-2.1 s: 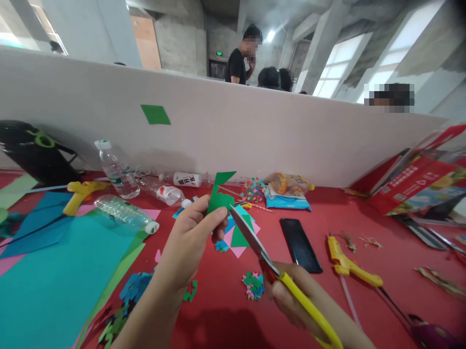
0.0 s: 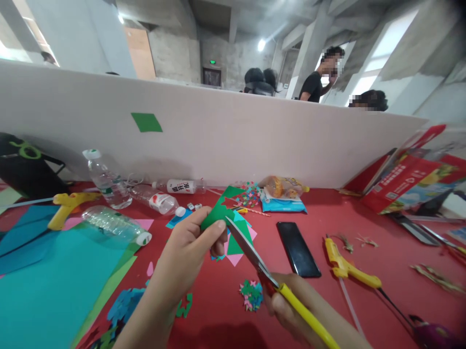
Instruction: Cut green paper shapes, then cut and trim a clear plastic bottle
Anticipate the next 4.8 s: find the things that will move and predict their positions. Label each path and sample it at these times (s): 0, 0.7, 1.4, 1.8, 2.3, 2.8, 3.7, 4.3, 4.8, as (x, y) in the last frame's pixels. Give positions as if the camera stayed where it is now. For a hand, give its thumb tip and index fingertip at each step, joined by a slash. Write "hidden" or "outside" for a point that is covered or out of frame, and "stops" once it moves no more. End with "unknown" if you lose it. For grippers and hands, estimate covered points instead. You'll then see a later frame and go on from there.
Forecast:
yellow-handled scissors: (275, 283) (274, 269) (285, 288) (283, 287) (286, 298) (286, 303) (291, 305) (295, 312) (290, 316)
small green paper piece: (220, 212) (223, 207) (244, 241) (245, 238) (244, 243) stops
left hand: (223, 220)/(225, 236) (229, 216)/(227, 230) (251, 247)/(241, 256) (251, 248)/(244, 254) (249, 254)/(240, 264) (249, 256)/(236, 268) (254, 258)/(245, 266) (252, 256)/(246, 267) (256, 258)/(252, 267)
right hand: (273, 297)/(269, 316) (263, 276)/(278, 294) (277, 305)/(289, 313) (275, 299)/(286, 323) (276, 310)/(289, 332) (276, 315)/(290, 337) (284, 324)/(293, 341) (302, 330)/outside (288, 328)/outside

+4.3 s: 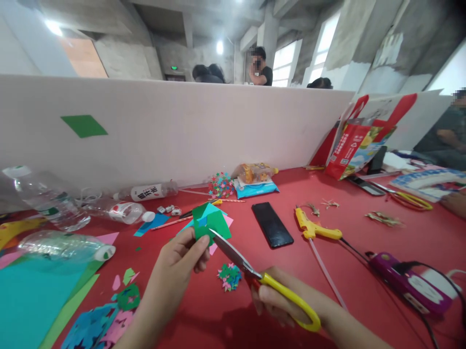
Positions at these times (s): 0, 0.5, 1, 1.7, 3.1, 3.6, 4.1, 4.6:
left hand: (211, 236)/(208, 249) (213, 236)/(212, 246) (215, 238)/(214, 249) (218, 237)/(214, 243) (210, 231)/(209, 236) (209, 232)/(206, 236) (204, 232)/(202, 239) (204, 235)/(202, 243)
right hand: (259, 288)/(262, 315) (247, 291)/(254, 323) (245, 289)/(251, 316) (249, 288)/(259, 309) (240, 290)/(256, 306) (242, 292)/(260, 306) (246, 297)/(263, 315) (251, 293)/(259, 317)

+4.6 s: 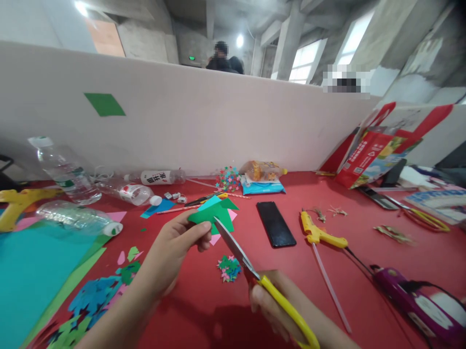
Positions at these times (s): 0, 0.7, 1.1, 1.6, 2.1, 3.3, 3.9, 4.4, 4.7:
left hand: (211, 223)/(209, 231) (210, 224)/(204, 235) (204, 217)/(203, 233) (208, 223)/(203, 238) (209, 223)/(200, 239) (211, 224)/(204, 240) (209, 224)/(202, 238) (213, 226)/(213, 235) (216, 226)/(217, 233)
right hand: (253, 286)/(256, 311) (242, 288)/(256, 312) (246, 284)/(257, 300) (249, 285)/(260, 303) (249, 288)/(265, 306) (247, 286)/(262, 304) (254, 286)/(259, 308) (254, 281)/(256, 311) (252, 284)/(251, 316)

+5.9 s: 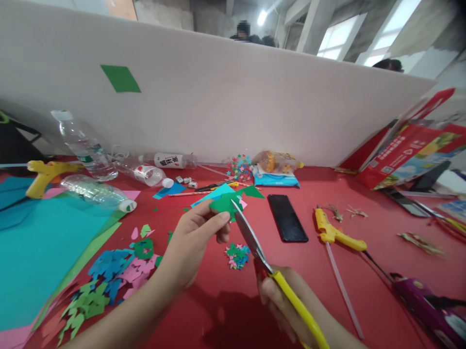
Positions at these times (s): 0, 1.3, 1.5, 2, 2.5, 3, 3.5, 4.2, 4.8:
left hand: (229, 213)/(229, 223) (229, 213)/(231, 226) (230, 211)/(231, 225) (230, 212)/(232, 227) (231, 212)/(232, 226) (221, 205)/(221, 217) (220, 206)/(218, 215) (220, 208)/(216, 219) (223, 211)/(217, 223)
right hand: (265, 276)/(267, 300) (262, 288)/(271, 304) (258, 285)/(271, 304) (258, 283)/(272, 303) (259, 282)/(274, 302) (265, 282)/(278, 299) (270, 284)/(280, 298) (268, 284)/(279, 305) (265, 284)/(276, 303)

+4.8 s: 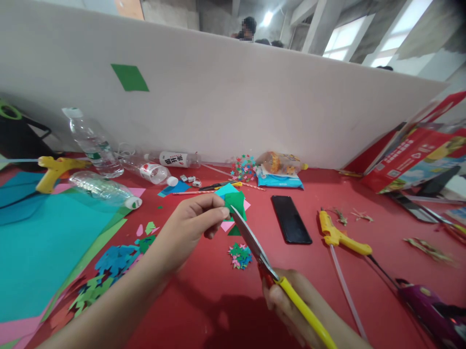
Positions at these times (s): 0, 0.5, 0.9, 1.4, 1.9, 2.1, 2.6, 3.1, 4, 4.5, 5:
left hand: (229, 210)/(223, 221) (229, 210)/(222, 221) (227, 205)/(222, 215) (229, 208)/(226, 219) (233, 211)/(228, 222) (234, 213)/(229, 222) (235, 213)/(229, 222) (234, 212)/(227, 222) (227, 202)/(229, 211) (224, 203)/(226, 212) (226, 206)/(227, 216)
right hand: (271, 283)/(281, 304) (274, 285)/(286, 303) (274, 282)/(278, 303) (276, 282)/(273, 309) (272, 286)/(269, 312) (270, 282)/(268, 312) (272, 285)/(280, 307) (271, 281)/(281, 303) (268, 277)/(279, 297) (274, 285)/(280, 304) (275, 284)/(282, 304)

